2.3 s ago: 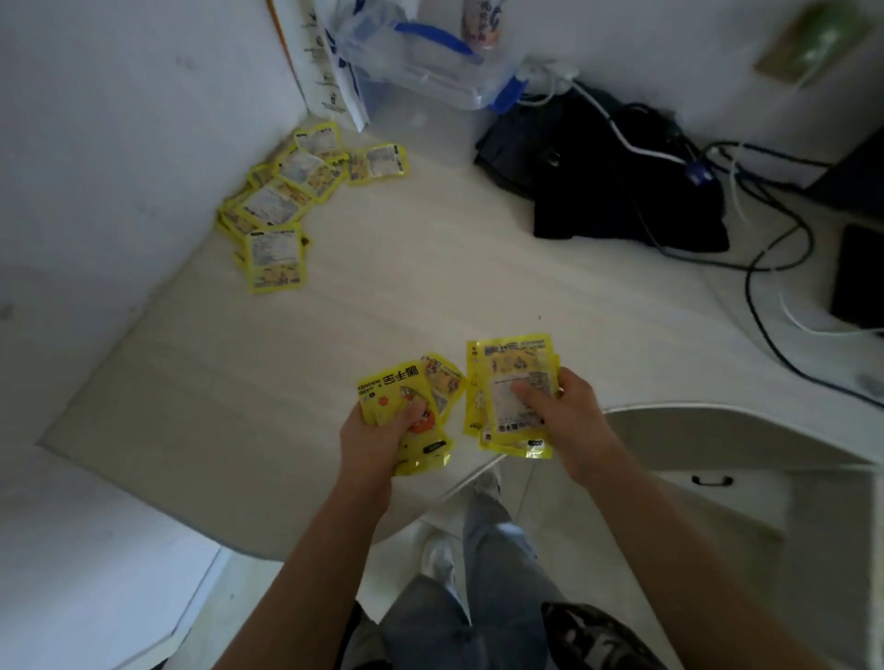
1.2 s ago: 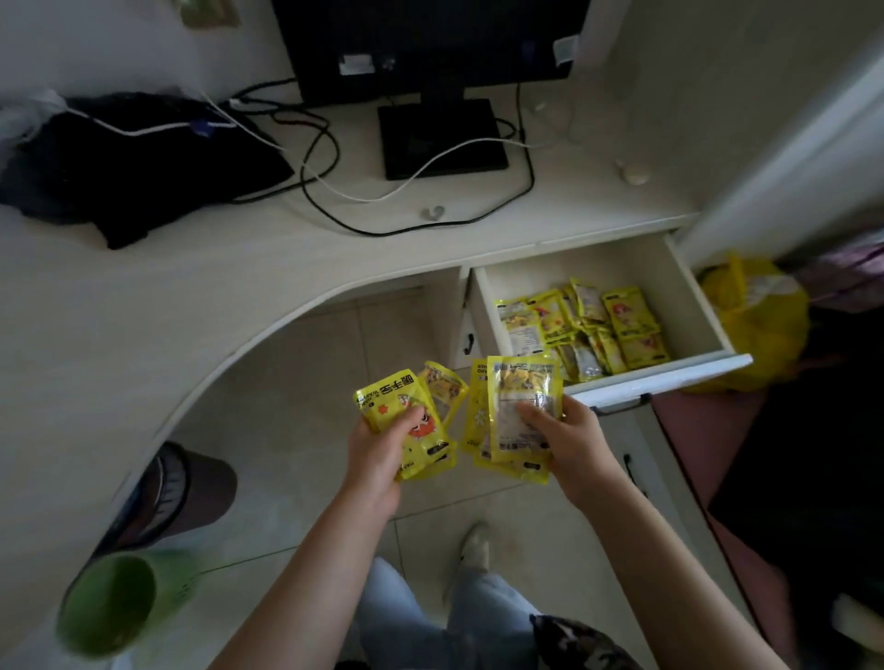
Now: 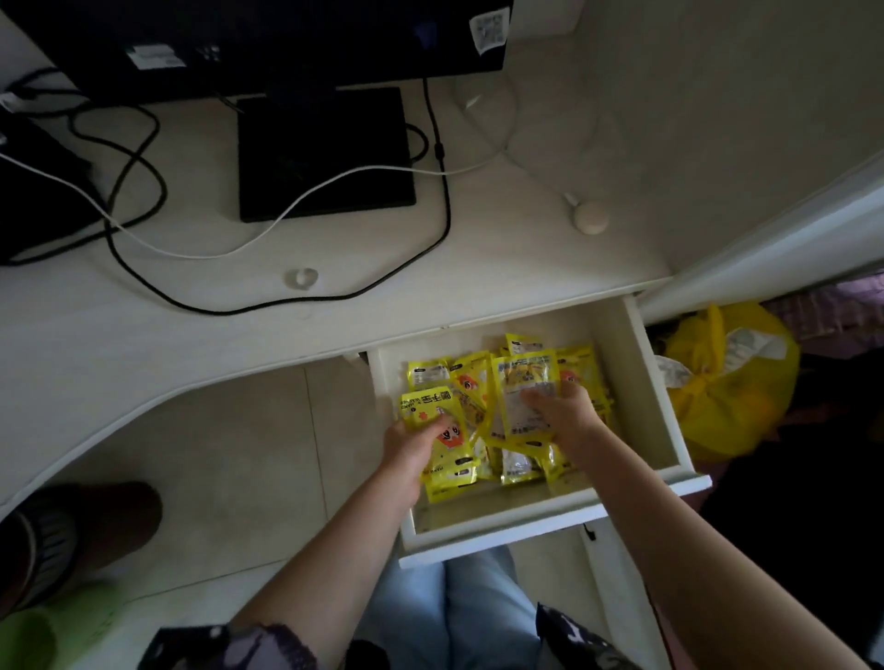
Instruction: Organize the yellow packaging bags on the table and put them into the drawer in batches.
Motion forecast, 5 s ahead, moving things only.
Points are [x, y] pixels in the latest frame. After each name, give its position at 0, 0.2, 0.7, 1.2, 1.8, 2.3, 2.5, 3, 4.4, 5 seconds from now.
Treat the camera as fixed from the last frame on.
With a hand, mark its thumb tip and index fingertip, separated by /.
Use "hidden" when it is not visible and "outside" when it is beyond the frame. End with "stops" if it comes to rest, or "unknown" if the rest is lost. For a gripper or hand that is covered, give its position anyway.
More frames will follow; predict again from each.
bunch of yellow packets: [439, 438] [442, 415] [436, 375] [437, 364] [437, 364] [437, 364] [437, 364] [437, 364] hidden hidden
bunch of yellow packets: [522, 397] [509, 384] [497, 363] [496, 358] [496, 358] [496, 358] [496, 358] hidden hidden hidden
left hand: [456, 407]/[426, 416] [460, 386]/[423, 404] [452, 352]/[430, 365] [442, 401]/[427, 404] [401, 485]/[394, 468] [227, 667]/[225, 638] outside outside outside outside
right hand: [523, 399]/[528, 394] [518, 386]/[517, 381] [517, 372]/[510, 365] [540, 366]/[533, 350] [485, 425]/[470, 398] [303, 558]/[289, 532] [203, 622]/[193, 590] outside outside outside

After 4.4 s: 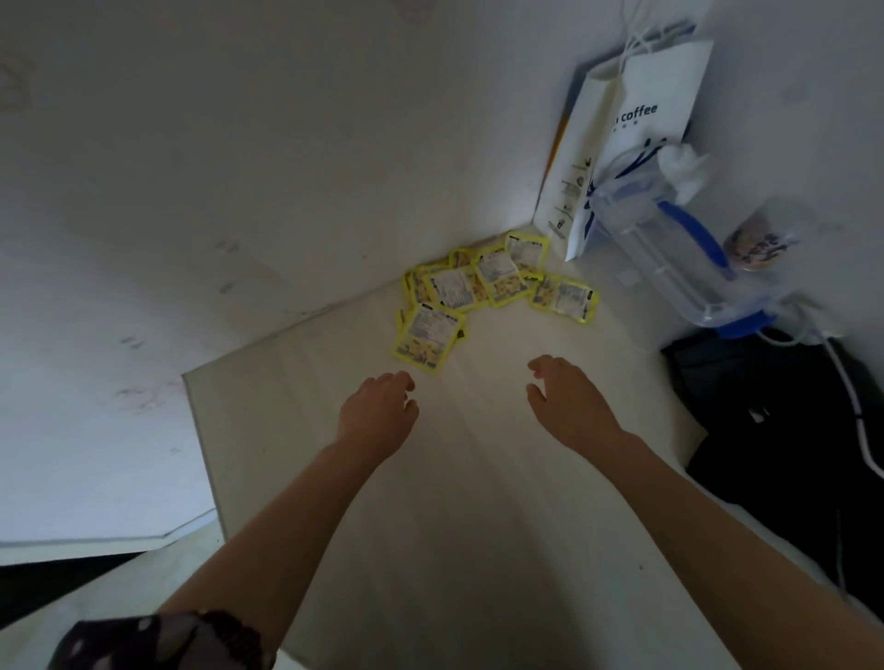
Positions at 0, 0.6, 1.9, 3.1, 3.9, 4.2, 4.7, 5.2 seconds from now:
stack of yellow packets: [432, 329] [440, 323] [430, 343] [433, 336] [432, 353] [437, 324] [479, 307] [482, 313]
stack of yellow packets: [562, 297] [552, 290] [550, 329] [501, 281] [530, 303] [545, 280] [540, 262] [525, 267]
left hand: [411, 396]/[410, 384] [436, 329]/[414, 313] [424, 359]/[411, 329] [431, 340]/[418, 309] [426, 356]/[428, 326] [435, 326]/[431, 300] [478, 314]/[470, 295] [475, 318]/[465, 290]
right hand: [532, 384]/[531, 365] [555, 299]/[559, 289] [547, 337]/[557, 315] [490, 276]/[512, 262] [523, 294]/[539, 292] [536, 270]/[545, 272] [530, 252]/[537, 254] [517, 256]/[534, 258]

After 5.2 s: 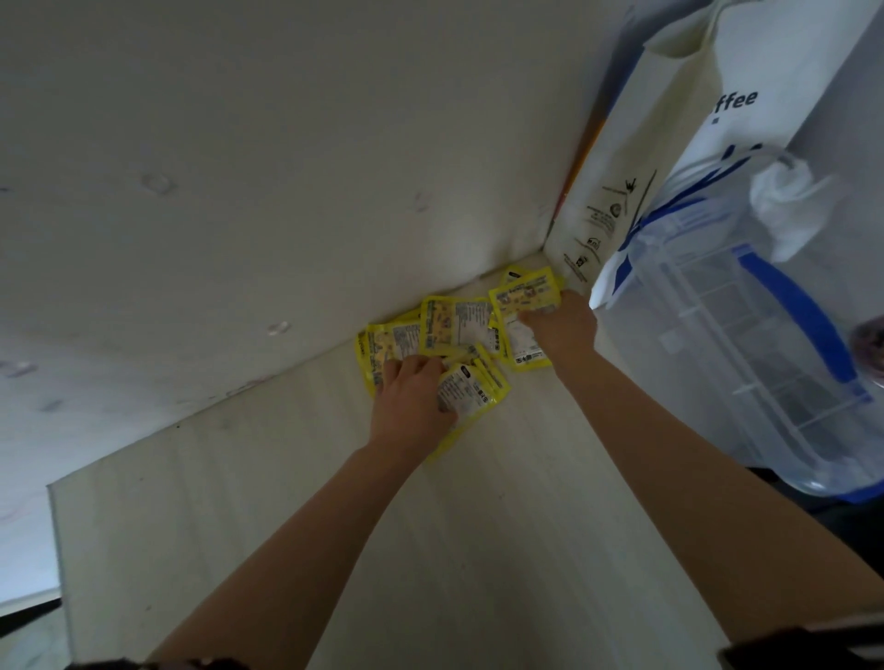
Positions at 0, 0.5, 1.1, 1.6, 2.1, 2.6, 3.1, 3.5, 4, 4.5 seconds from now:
stack of yellow packets: [463, 394] [447, 422] [441, 439] [430, 453] [408, 563] outside outside outside outside hidden
stack of yellow packets: [528, 318] [524, 321] [546, 331] [562, 351] [585, 456] outside outside outside outside hidden
left hand: [451, 409]/[439, 362] [437, 436]/[423, 403] [434, 457]/[419, 421] [423, 463]/[411, 435] [408, 554]/[390, 531] outside outside outside outside unknown
right hand: [516, 309]/[540, 308] [507, 315]/[536, 309] [531, 324]/[547, 321] [553, 341]/[573, 338] [575, 454]/[587, 446] outside outside outside outside unknown

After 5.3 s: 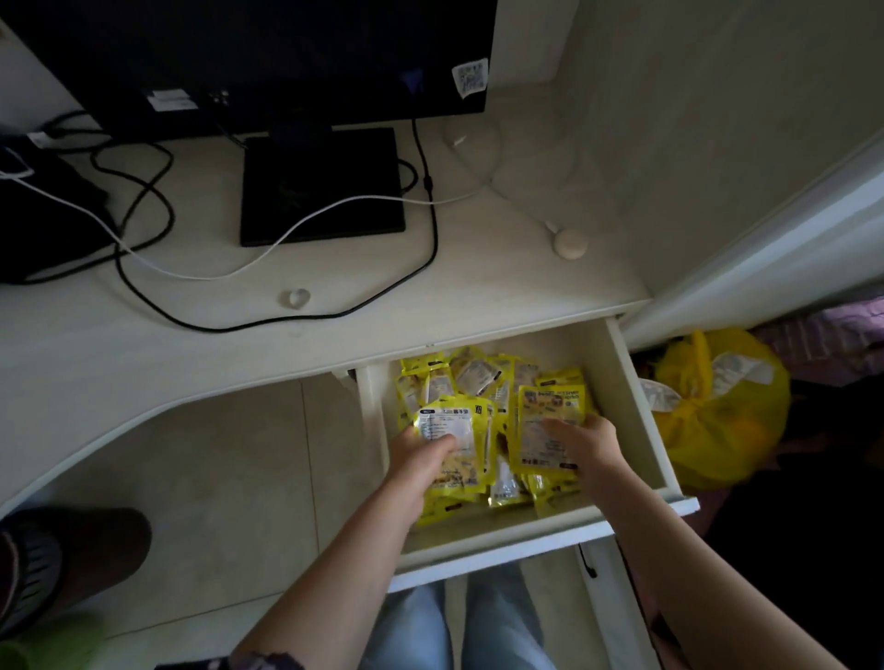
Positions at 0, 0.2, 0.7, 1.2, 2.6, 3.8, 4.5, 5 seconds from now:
stack of yellow packets: [453, 442] [471, 416] [499, 377] [500, 369] hidden hidden hidden hidden
stack of yellow packets: [548, 430] [562, 401] [563, 381] [550, 375] hidden hidden hidden hidden
left hand: [457, 438]/[425, 427] [471, 418]/[446, 411] [503, 375]/[463, 375] [489, 399]/[469, 374] outside outside outside outside
right hand: [538, 422]/[549, 419] [555, 394]/[561, 396] [556, 376]/[560, 378] [579, 378]/[568, 378] outside/[138, 648] outside outside outside

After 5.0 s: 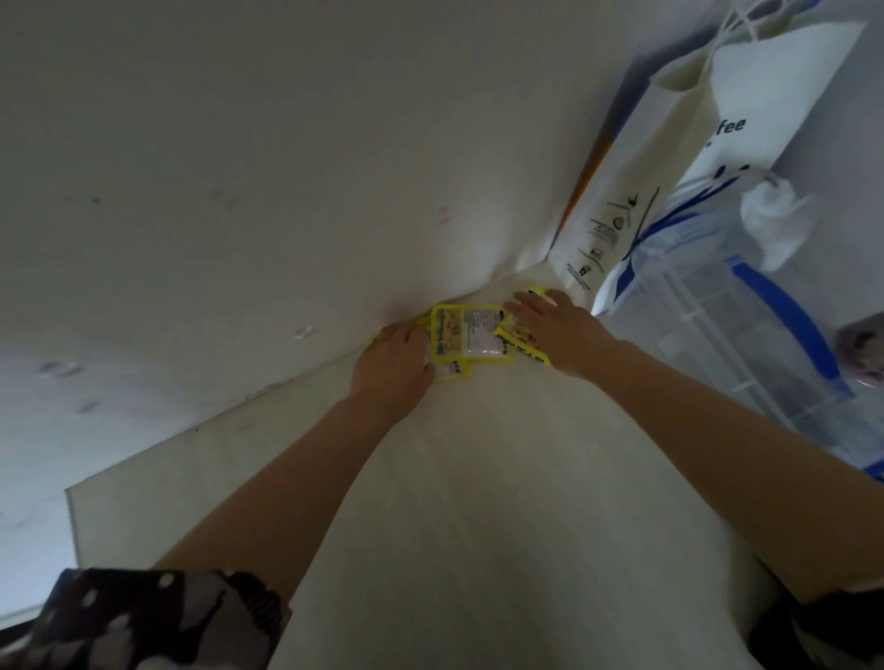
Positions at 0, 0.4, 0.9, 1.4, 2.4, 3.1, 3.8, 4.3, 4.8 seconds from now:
pair of yellow packets: [421, 351] [424, 358] [417, 388] [422, 377] [405, 455] outside outside hidden hidden
pair of yellow packets: [529, 326] [532, 336] [544, 367] [473, 352] [529, 419] outside outside hidden hidden
left hand: [428, 361]/[418, 334] [427, 376]/[422, 340] [397, 421]/[407, 387] [414, 392]/[415, 347] [397, 456]/[384, 422] [404, 662]/[366, 635] outside outside outside
right hand: [544, 338]/[511, 297] [550, 346]/[517, 307] [544, 378]/[540, 350] [485, 363]/[460, 324] [522, 418]/[532, 377] [575, 636]/[578, 607] outside outside unknown

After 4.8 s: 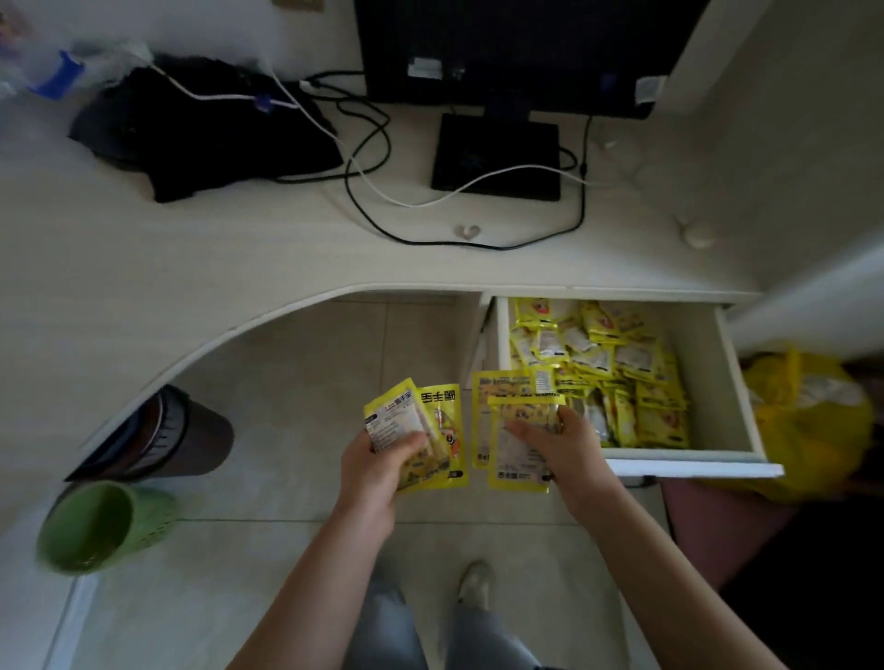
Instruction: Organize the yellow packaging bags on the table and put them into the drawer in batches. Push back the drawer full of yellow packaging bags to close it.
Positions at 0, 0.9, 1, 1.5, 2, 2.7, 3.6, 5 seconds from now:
pair of yellow packets: [416, 437] [602, 323] [602, 322] [617, 343] [655, 358] [655, 358] [655, 358] hidden
pair of yellow packets: [518, 428] [692, 320] [687, 318] [666, 354] [696, 356] [696, 356] [696, 356] hidden
white drawer with black handle: [622, 384] [622, 384] [622, 384] [622, 384] [622, 384] [615, 383] [607, 362] [601, 317]
left hand: [430, 443]/[416, 423] [569, 377]/[554, 366] [571, 375]/[553, 367] [561, 392]/[555, 383] [572, 404]/[558, 395] [581, 458]/[573, 463] [575, 411]/[571, 421] [567, 313]/[542, 306]
right hand: [504, 422]/[516, 420] [632, 359]/[644, 359] [629, 359]/[643, 359] [634, 391]/[631, 383] [677, 401]/[667, 393] [717, 462]/[705, 471] [710, 412]/[703, 422] [680, 306]/[679, 301]

